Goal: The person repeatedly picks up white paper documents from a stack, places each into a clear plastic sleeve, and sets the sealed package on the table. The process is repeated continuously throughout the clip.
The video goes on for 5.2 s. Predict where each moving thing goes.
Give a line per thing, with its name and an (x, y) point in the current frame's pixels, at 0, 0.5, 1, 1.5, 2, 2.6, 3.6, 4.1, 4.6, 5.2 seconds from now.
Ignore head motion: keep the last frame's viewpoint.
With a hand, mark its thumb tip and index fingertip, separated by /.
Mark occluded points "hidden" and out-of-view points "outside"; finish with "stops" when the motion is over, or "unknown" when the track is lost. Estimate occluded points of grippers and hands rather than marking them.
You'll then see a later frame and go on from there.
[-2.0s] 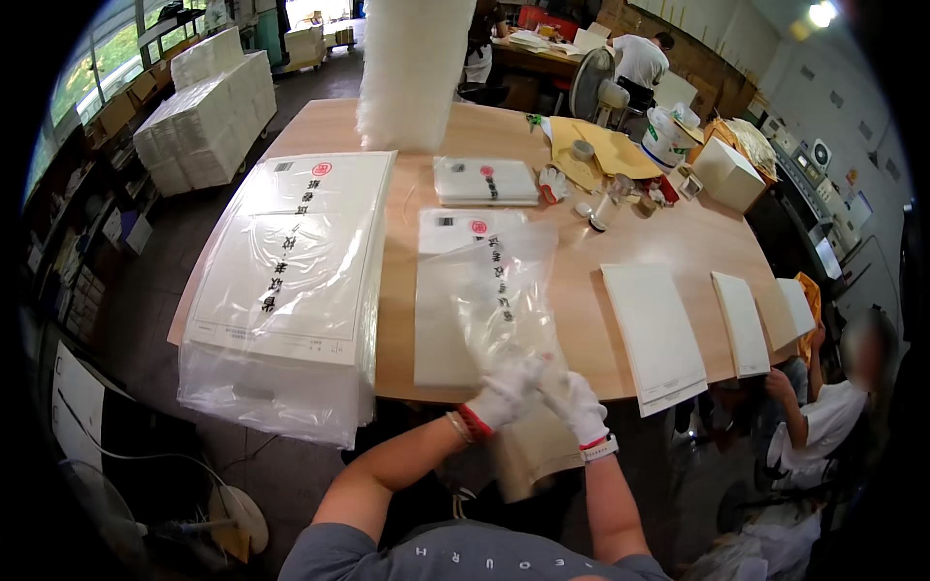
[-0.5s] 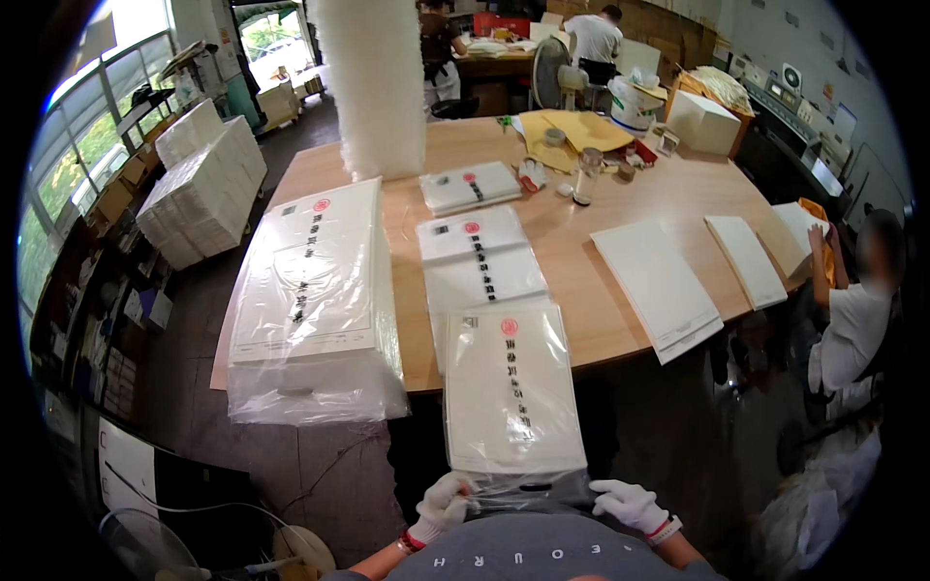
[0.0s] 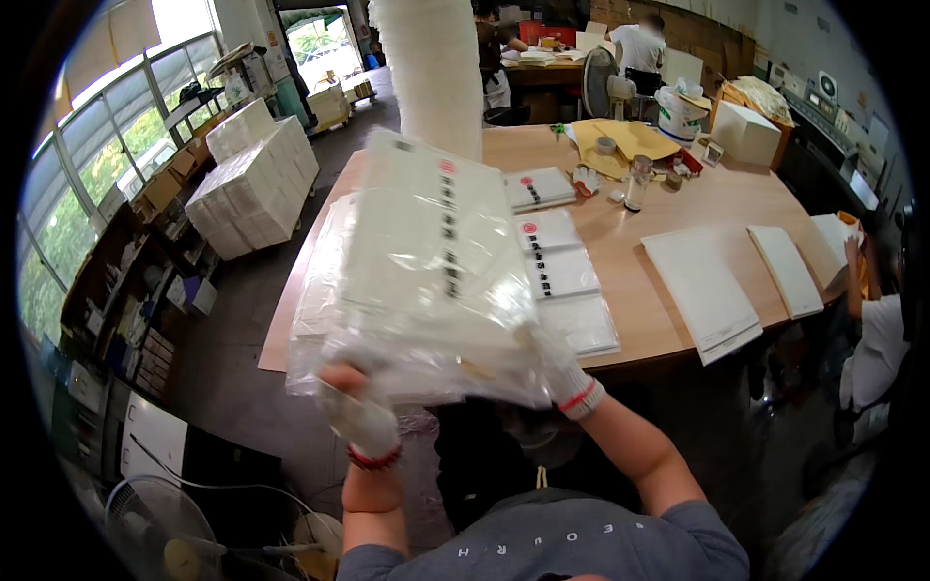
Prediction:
clear printed plastic sleeve: (439, 261) (384, 251) (371, 252) (366, 246) stops
white paper document: (439, 250) (386, 251) (371, 252) (366, 246) stops
white paper document: (700, 289) (700, 289) (700, 289) (700, 289) (700, 289) (700, 289) (702, 282) (694, 311) (655, 349) (643, 329)
left hand: (337, 370)/(360, 379) (240, 339)/(240, 326) (314, 258)/(314, 279) (411, 420)/(408, 395) (553, 332)/(545, 329) (523, 291)/(525, 289) (544, 321)/(545, 287) (647, 364)/(655, 366) (626, 424)/(634, 381) (579, 279)/(583, 272)
right hand: (531, 337)/(515, 335) (473, 269)/(464, 285) (418, 222)/(422, 247) (461, 428)/(449, 409) (557, 453)/(553, 444) (563, 323)/(563, 322) (696, 349)/(706, 323) (669, 372)/(673, 365) (654, 386)/(645, 379) (663, 396)/(668, 379)

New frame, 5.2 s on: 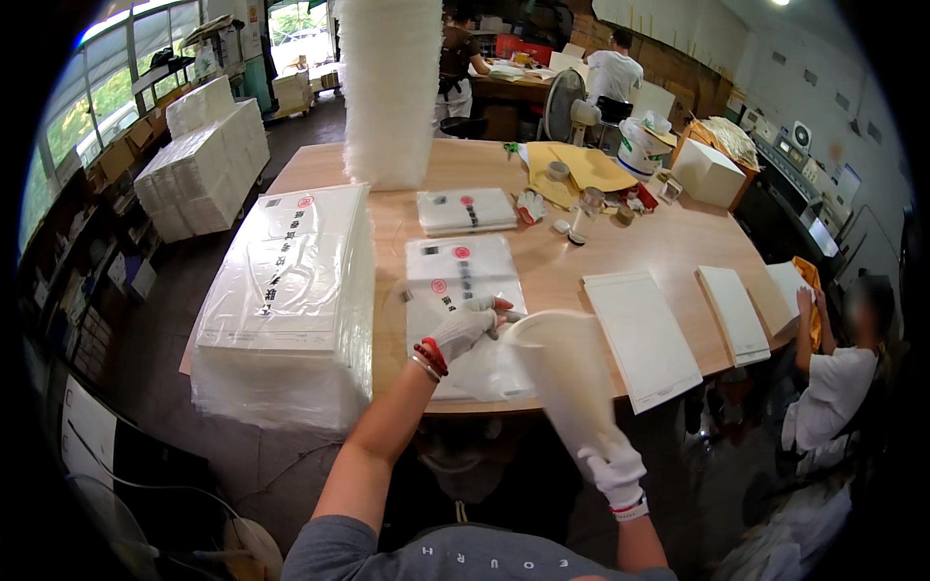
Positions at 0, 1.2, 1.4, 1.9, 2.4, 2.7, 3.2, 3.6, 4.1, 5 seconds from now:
clear printed plastic sleeve: (465, 320) (483, 369) (477, 417) (472, 436) (312, 271) (280, 268) stops
white paper document: (570, 381) (478, 429) (476, 434) (472, 434) (314, 251) (280, 265) stops
clear printed plastic sleeve: hidden (464, 306) (464, 306) (464, 306) (464, 306) (464, 306) (464, 306) (468, 299) (470, 286) (495, 327)
left hand: (505, 321)/(511, 313) (413, 433)/(410, 414) (414, 499)/(417, 490) (422, 514)/(428, 512) (217, 370)/(224, 379) (212, 390)/(215, 387) (476, 382)/(472, 377) (475, 356)/(469, 360) (473, 327)/(472, 318) (519, 429)/(525, 418)
right hand: (587, 450)/(593, 434) (532, 440)/(551, 404) (531, 509)/(539, 478) (575, 507)/(571, 494) (396, 375)/(381, 365) (349, 398)/(340, 390) (499, 464)/(492, 461) (491, 379)/(481, 377) (490, 356)/(500, 344) (637, 399)/(650, 384)

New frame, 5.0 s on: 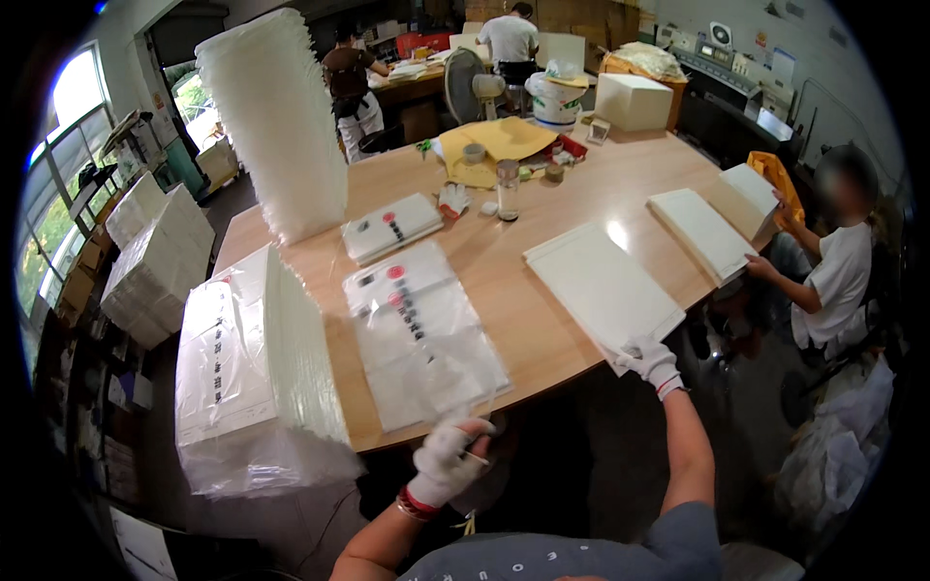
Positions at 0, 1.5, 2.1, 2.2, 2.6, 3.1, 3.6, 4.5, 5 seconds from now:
clear printed plastic sleeve: (427, 346) (436, 337) (436, 366) (440, 378) (461, 452) (428, 457) (211, 361) (221, 347) (221, 347)
white paper document: (603, 290) (499, 395) (465, 438) (463, 436) (464, 452) (434, 453) (210, 344) (221, 347) (221, 347)
left hand: (486, 439)/(487, 427) (507, 408)/(509, 384) (405, 432)/(385, 414) (408, 453)/(388, 438) (440, 557)/(443, 542) (430, 526)/(429, 525) (174, 452)/(182, 454) (449, 376)/(441, 375) (404, 345)/(407, 347)
right hand: (623, 359)/(632, 339) (521, 414)/(532, 391) (510, 397)/(518, 361) (517, 420)/(528, 381) (555, 533)/(555, 499) (554, 491)/(548, 480) (301, 439)/(294, 440) (504, 465)/(499, 464) (452, 363)/(462, 360)

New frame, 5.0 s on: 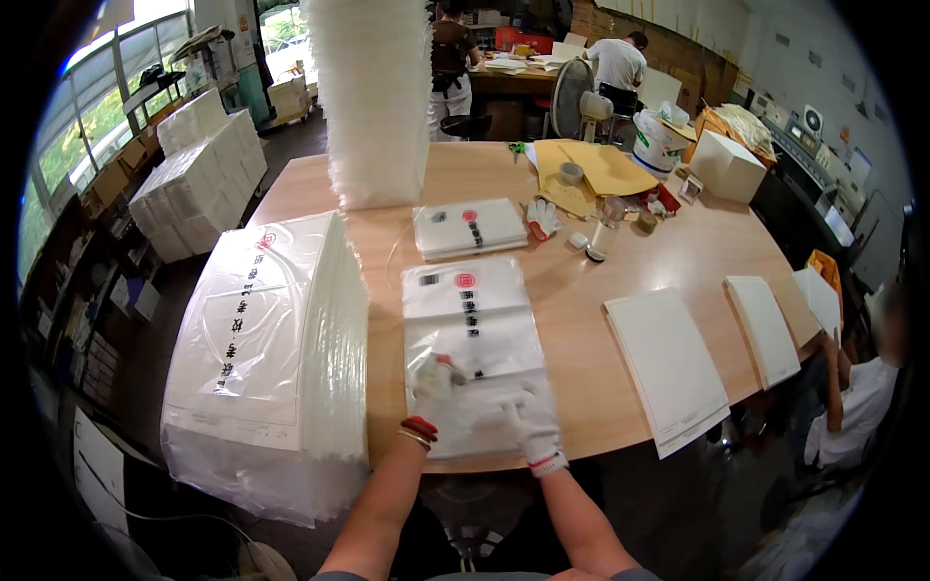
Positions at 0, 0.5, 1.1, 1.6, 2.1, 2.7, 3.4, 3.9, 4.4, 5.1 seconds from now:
clear printed plastic sleeve: (474, 356) (473, 356) (470, 380) (481, 383) (481, 383) (481, 383) (479, 360) (493, 402) (491, 491) (353, 396)
white paper document: (667, 363) (667, 363) (667, 363) (668, 362) (625, 440) (604, 442) (498, 427) (490, 482) (489, 496) (351, 380)
left hand: (453, 367)/(455, 370) (459, 354)/(464, 362) (491, 395)/(486, 369) (482, 499)/(485, 483) (577, 472)/(578, 466) (544, 466)/(547, 428) (520, 432)/(526, 407) (427, 463)/(424, 447) outside/(426, 579) (257, 557)/(278, 562)
right hand: (502, 404)/(513, 402) (514, 405)/(526, 395) (493, 454)/(487, 438) (655, 432)/(667, 410) (620, 492)/(615, 482) (591, 481)/(598, 462) (547, 413)/(566, 394) (552, 461)/(564, 425) outside/(546, 568) (460, 485)/(445, 474)

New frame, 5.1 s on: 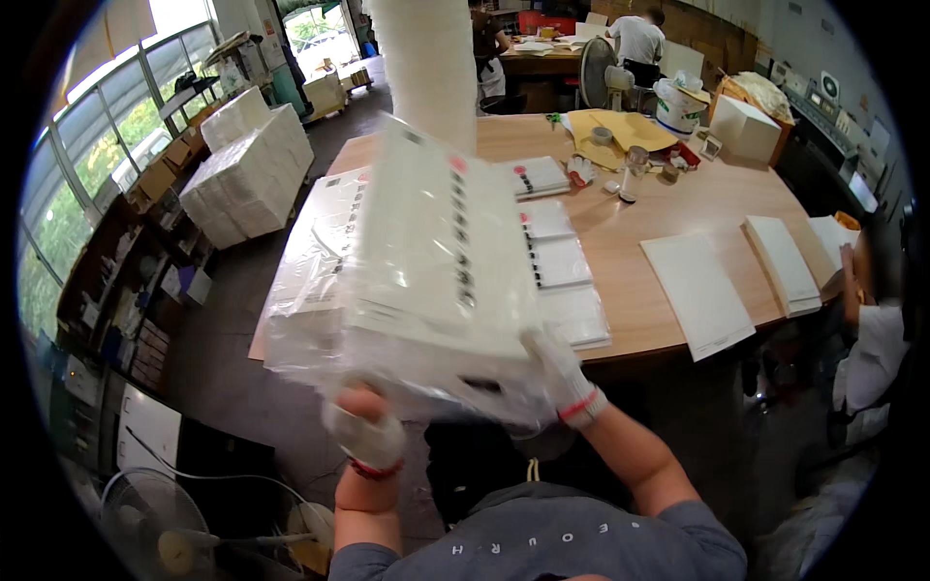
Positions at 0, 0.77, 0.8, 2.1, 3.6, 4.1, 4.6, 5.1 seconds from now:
clear printed plastic sleeve: (448, 269) (350, 229) stops
white paper document: (448, 254) (350, 229) stops
clear printed plastic sleeve: (559, 273) (559, 273) (559, 273) (540, 254) (540, 279) (530, 271) (534, 281) (539, 313)
white paper document: (697, 293) (697, 293) (697, 293) (697, 293) (634, 341) (595, 342) (550, 354) (541, 388)
left hand: (368, 379)/(383, 391) (518, 383)/(518, 378) (527, 370)/(527, 364) (557, 264)/(550, 246) (601, 377)/(603, 334) (558, 276)/(563, 264) (548, 324)/(558, 307) (488, 363)/(480, 338)
right hand: (532, 341)/(518, 338) (566, 413)/(559, 411) (571, 414)/(564, 411) (531, 324)/(529, 311) (634, 369)/(635, 359) (624, 379)/(623, 362) (587, 307)/(604, 285) (596, 363)/(606, 331)

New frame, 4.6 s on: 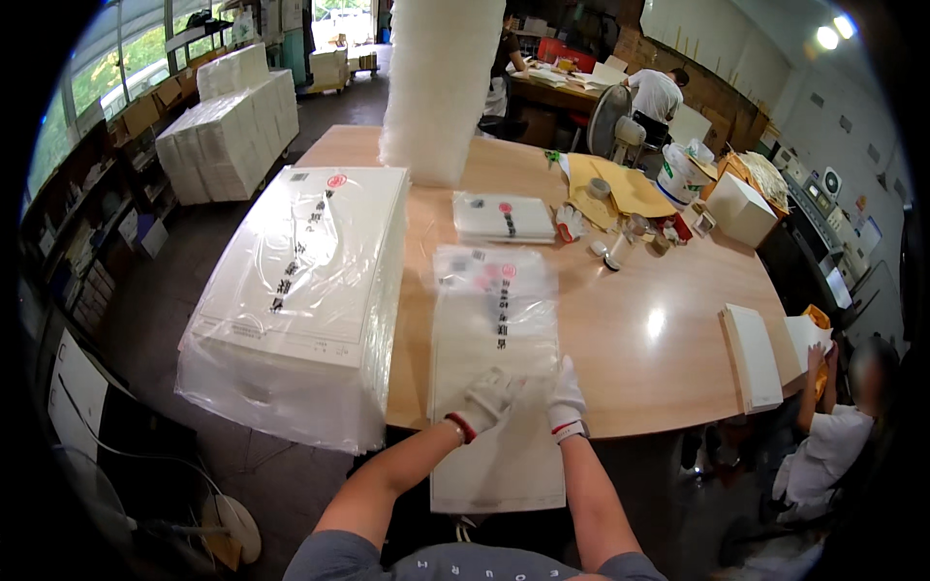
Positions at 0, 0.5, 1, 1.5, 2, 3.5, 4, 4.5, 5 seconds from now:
clear printed plastic sleeve: (497, 341) (495, 378) (490, 460) (495, 424) (296, 268) (303, 255) stops
white paper document: (497, 414) (484, 453) (492, 464) (497, 422) (303, 254) stops
clear printed plastic sleeve: hidden (529, 378) (529, 378) (529, 378) (529, 378) (568, 340) (562, 325) (573, 325) (568, 316)
thick stack of white paper: (753, 357) (753, 357) (753, 357) (753, 357) (753, 357) (753, 357) (753, 357) (753, 357) (686, 355)
left hand: (502, 391)/(516, 376) (431, 422)/(426, 394) (416, 544)/(426, 535) (445, 493)/(446, 495) (194, 346)/(198, 339) (486, 413)/(486, 395) (492, 433)/(486, 421) stops
right hand: (547, 380)/(570, 359) (545, 438)/(562, 407) (529, 559)/(532, 542) (543, 482)/(534, 473) (346, 414)/(332, 408) (699, 420)/(693, 422) (665, 396)/(667, 395) (659, 398)/(661, 396) (669, 391)/(671, 386)

